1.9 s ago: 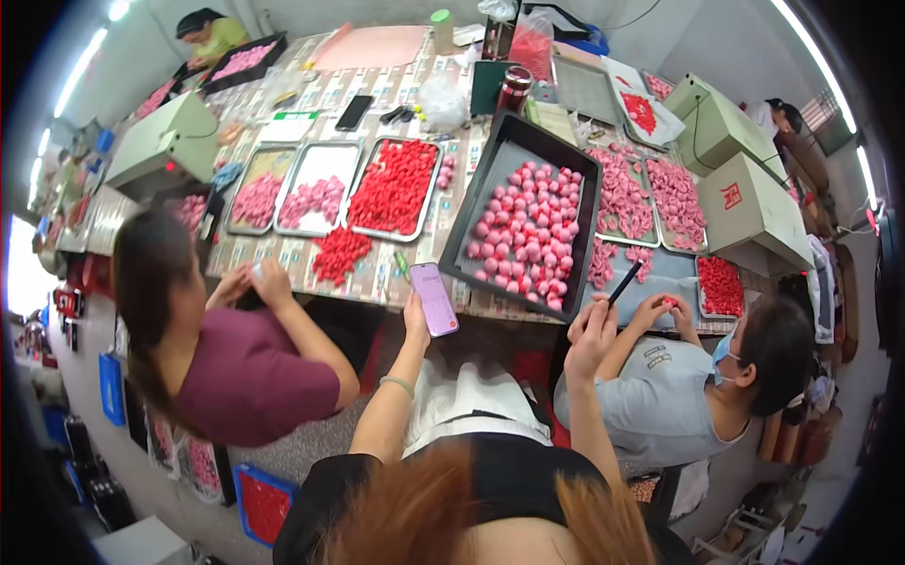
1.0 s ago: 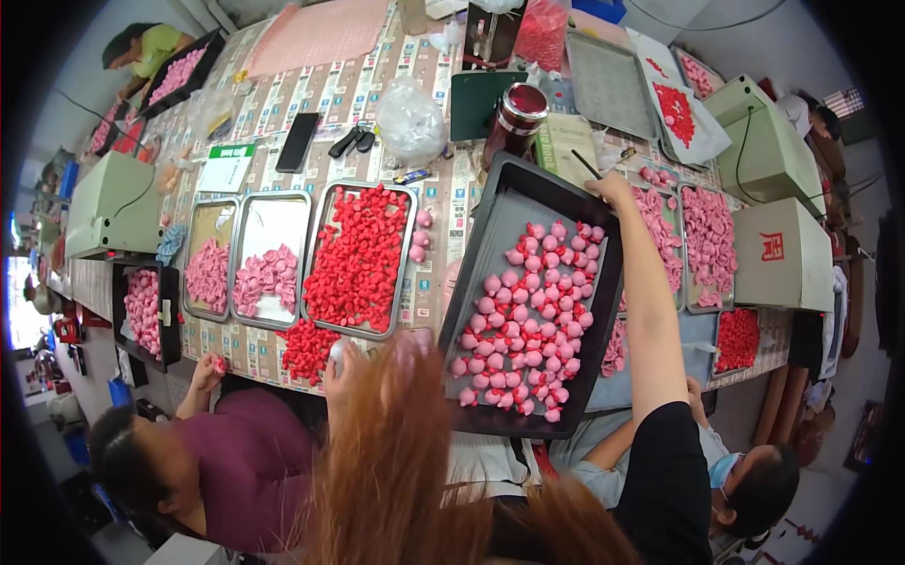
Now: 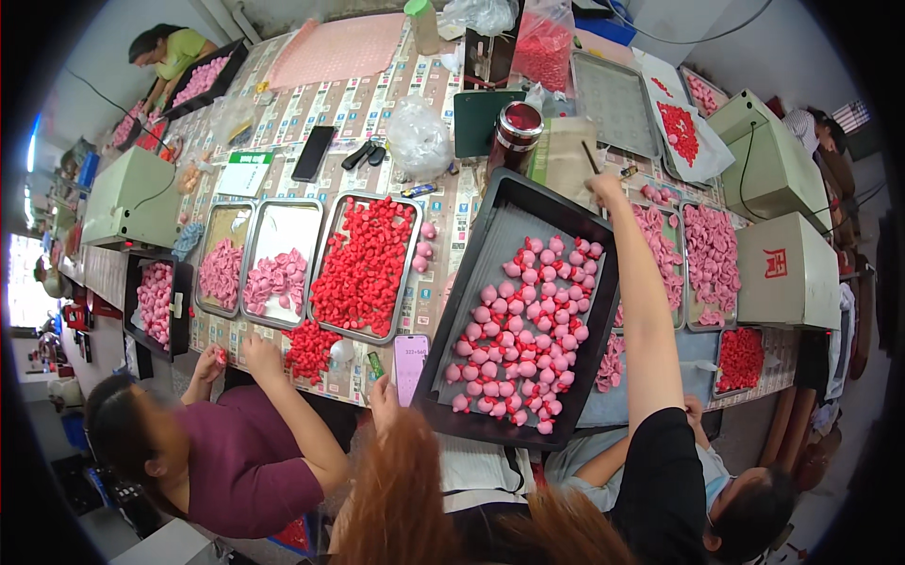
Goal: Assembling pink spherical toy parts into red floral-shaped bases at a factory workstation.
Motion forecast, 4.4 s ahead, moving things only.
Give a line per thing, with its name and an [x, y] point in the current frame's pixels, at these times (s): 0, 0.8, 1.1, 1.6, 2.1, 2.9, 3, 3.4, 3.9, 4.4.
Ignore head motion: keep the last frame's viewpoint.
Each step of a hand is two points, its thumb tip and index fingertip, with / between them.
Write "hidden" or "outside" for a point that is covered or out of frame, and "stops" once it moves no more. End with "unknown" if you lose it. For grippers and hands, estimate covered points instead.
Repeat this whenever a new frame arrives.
black pen: [591, 160] [585, 158] [602, 132] [558, 348] [493, 404] [522, 367] stops
green and white notebook: [564, 155] [560, 156] [568, 130] [470, 323] [435, 368] [461, 363] stops
left hand: [387, 383]/[385, 376] [390, 390]/[390, 381] [373, 393]/[374, 385] [421, 394]/[418, 367] [435, 374]/[449, 367] [418, 368]/[444, 365] [419, 368]/[444, 365] [423, 367]/[447, 363] stops
right hand: [586, 181]/[590, 186] [580, 180]/[588, 183] [589, 150]/[595, 152] [518, 374]/[513, 358] [465, 413]/[464, 393] [513, 380]/[497, 374] stops

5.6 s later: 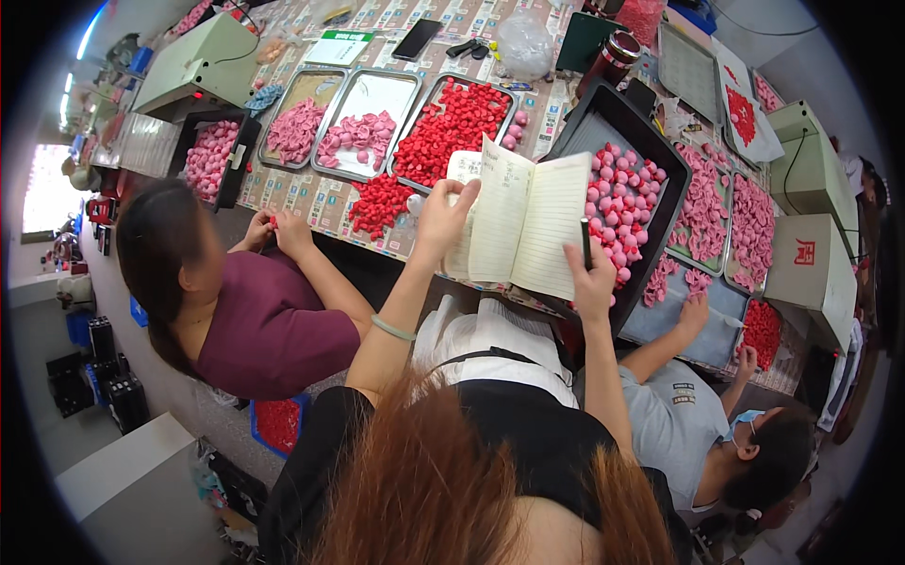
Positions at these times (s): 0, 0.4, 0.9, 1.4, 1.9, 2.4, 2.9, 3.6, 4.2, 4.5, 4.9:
black pen: [587, 247] [717, 292] [697, 267] [666, 233] [634, 225] [637, 266] [654, 260] [626, 258] [636, 275] [626, 277] [626, 277]
green and white notebook: [520, 222] [580, 239] [591, 252] [563, 228] [559, 258] [554, 228] [563, 236] [563, 267] stops
left hand: [478, 187]/[462, 190] [485, 198]/[486, 170] [547, 234]/[559, 197] [549, 237]/[554, 208] [556, 259]/[559, 243] [522, 236]/[525, 217] [508, 207]/[528, 187] [562, 264]/[563, 228] [566, 268]/[574, 239] stops
right hand: [568, 245]/[572, 237] [657, 287]/[654, 271] [573, 261]/[555, 244] [656, 234]/[645, 221] [621, 218]/[617, 214] [595, 240]/[597, 220] [608, 241]/[607, 212] [613, 223]/[588, 244] [587, 238]/[594, 262] [578, 238]/[584, 266] [583, 236]/[586, 266]

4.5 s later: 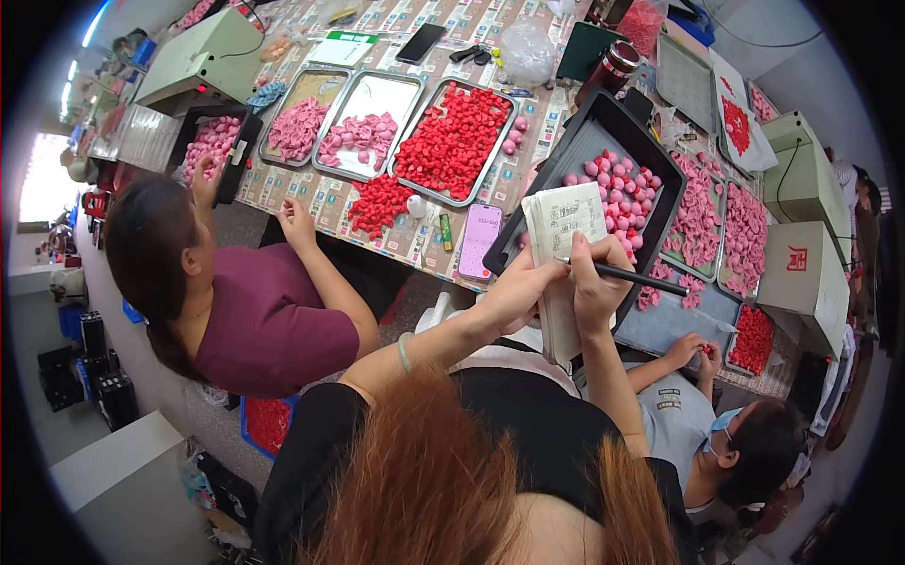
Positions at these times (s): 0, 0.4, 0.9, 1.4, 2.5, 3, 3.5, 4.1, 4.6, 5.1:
black pen: [624, 275] [624, 276] [629, 273] [640, 267] [644, 254] [644, 255] [680, 279] [687, 277] [670, 309] [641, 314]
green and white notebook: [568, 268] [565, 267] [561, 269] [556, 272] [546, 273] [545, 272] [549, 264] [579, 275] [570, 280] [571, 290]
left hand: [565, 265]/[572, 239] [563, 268]/[570, 237] [561, 269]/[564, 238] [554, 273]/[562, 247] [542, 274]/[561, 249] [538, 275]/[559, 249] [524, 268]/[546, 243] [530, 293]/[581, 259] [541, 302]/[583, 266] [536, 307]/[582, 274]
right hand: [578, 237]/[584, 265] [583, 236]/[585, 264] [592, 232]/[592, 262] [610, 231]/[612, 258] [615, 223]/[618, 249] [615, 222]/[619, 251] [678, 232]/[666, 246] [675, 265]/[658, 264] [633, 300]/[634, 297] [665, 352]/[639, 283]

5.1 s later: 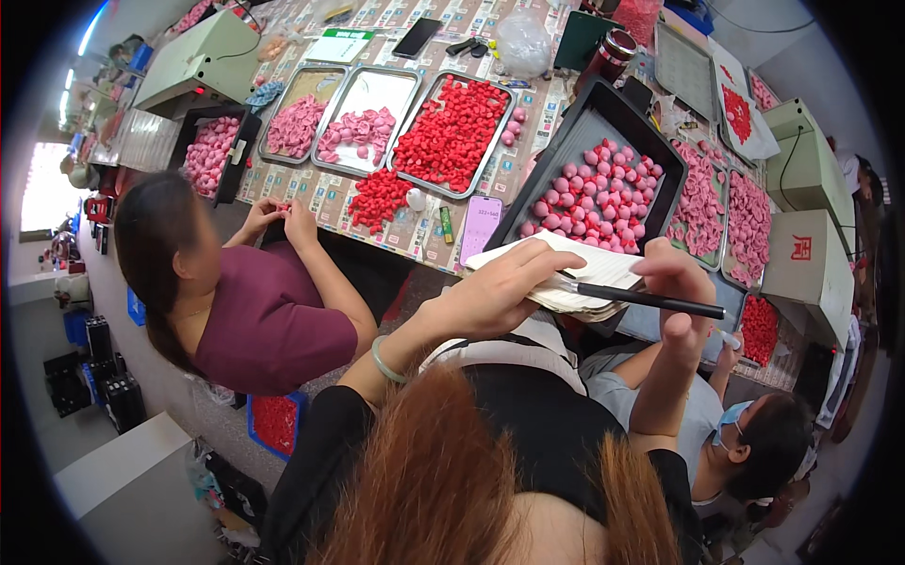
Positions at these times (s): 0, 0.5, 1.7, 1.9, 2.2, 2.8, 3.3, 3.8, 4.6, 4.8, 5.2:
black pen: [641, 298] [633, 314] hidden hidden hidden [589, 242] [655, 261] [672, 178] [677, 114] [596, 159] [451, 186]
green and white notebook: [568, 275] [572, 293] [561, 238] [586, 241] [566, 242] [528, 241] [566, 226] [703, 124] [640, 93] stops
left hand: [535, 295]/[580, 259] [550, 305]/[593, 271] [565, 216]/[573, 193] [565, 216]/[567, 205] [550, 197]/[553, 195] [551, 234]/[570, 222] [535, 203]/[539, 184] [515, 192]/[522, 180] [461, 240]/[466, 235] [494, 228]/[500, 218] [453, 219]/[452, 212]
right hand: [666, 337]/[638, 267] [607, 321]/[617, 308] [581, 222]/[548, 210] [657, 284]/[668, 280] [674, 283]/[684, 280] [567, 238]/[577, 212] [651, 235]/[644, 210] [717, 159]/[723, 153] [666, 101]/[678, 98] [582, 174]/[590, 136] [530, 252]/[535, 218]

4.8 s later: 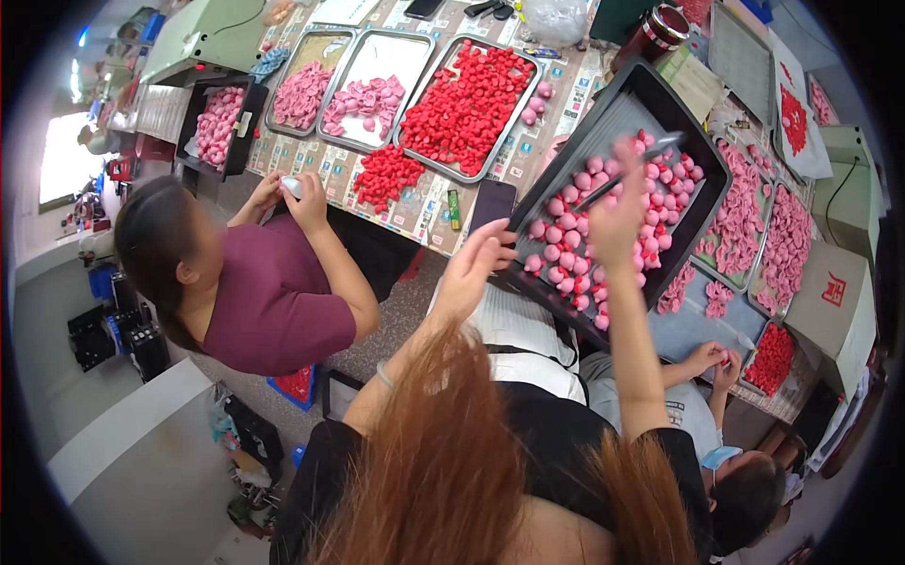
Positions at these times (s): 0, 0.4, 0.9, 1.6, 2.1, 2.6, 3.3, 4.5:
black pen: [626, 172] [459, 177] [526, 141] stops
pink round toy with red feet: hidden hidden hidden hidden hidden hidden [572, 260] [569, 278]
left hand: [494, 242]/[505, 226] [458, 214]/[459, 203] [508, 162]/[511, 149] [455, 242]/[458, 228] [466, 247]/[472, 225] [461, 266]/[480, 241] [460, 270]/[477, 244] [561, 287]/[566, 260]
right hand: [607, 187]/[623, 144] [534, 266]/[545, 230] [590, 307]/[600, 290] [575, 298]/[579, 284] [574, 297]/[579, 284] [574, 295]/[579, 283] [568, 262]/[573, 248] [581, 284]/[570, 264]

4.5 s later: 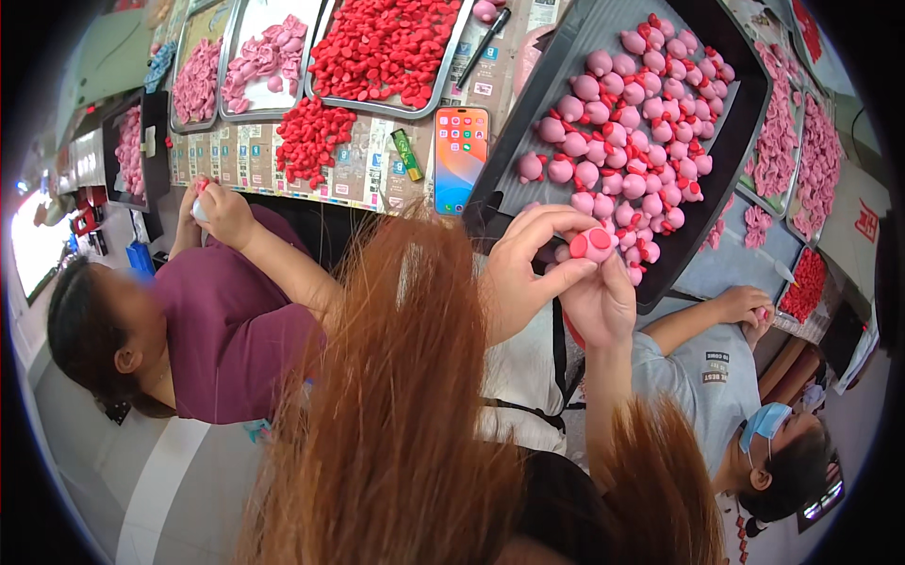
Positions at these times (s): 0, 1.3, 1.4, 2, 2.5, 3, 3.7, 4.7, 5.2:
pink round toy with red feet: [593, 246] [567, 252] [569, 256] [561, 251] [569, 257] [580, 264] [560, 249] [574, 259] [570, 259]
pink round toy with red feet: hidden [607, 241] [606, 243] [615, 244] [617, 249] [625, 256] [586, 244] [588, 220] [584, 220]
pink round toy with red feet: hidden hidden hidden hidden hidden hidden [664, 217] [630, 254] [625, 259]
left hand: [583, 264]/[585, 219] [607, 265]/[606, 213] [606, 267]/[607, 212] [589, 262]/[602, 200] [613, 272]/[619, 220] [609, 272]/[627, 223] [599, 257]/[610, 236] [610, 277]/[626, 230] [611, 281]/[620, 236]
right hand: [612, 252]/[589, 220] [592, 256]/[626, 217] [593, 258]/[627, 218] [604, 265]/[634, 229] [606, 269]/[649, 241] [627, 283]/[684, 263] [660, 228]/[678, 204] [658, 273]/[636, 233] [662, 266]/[631, 246]

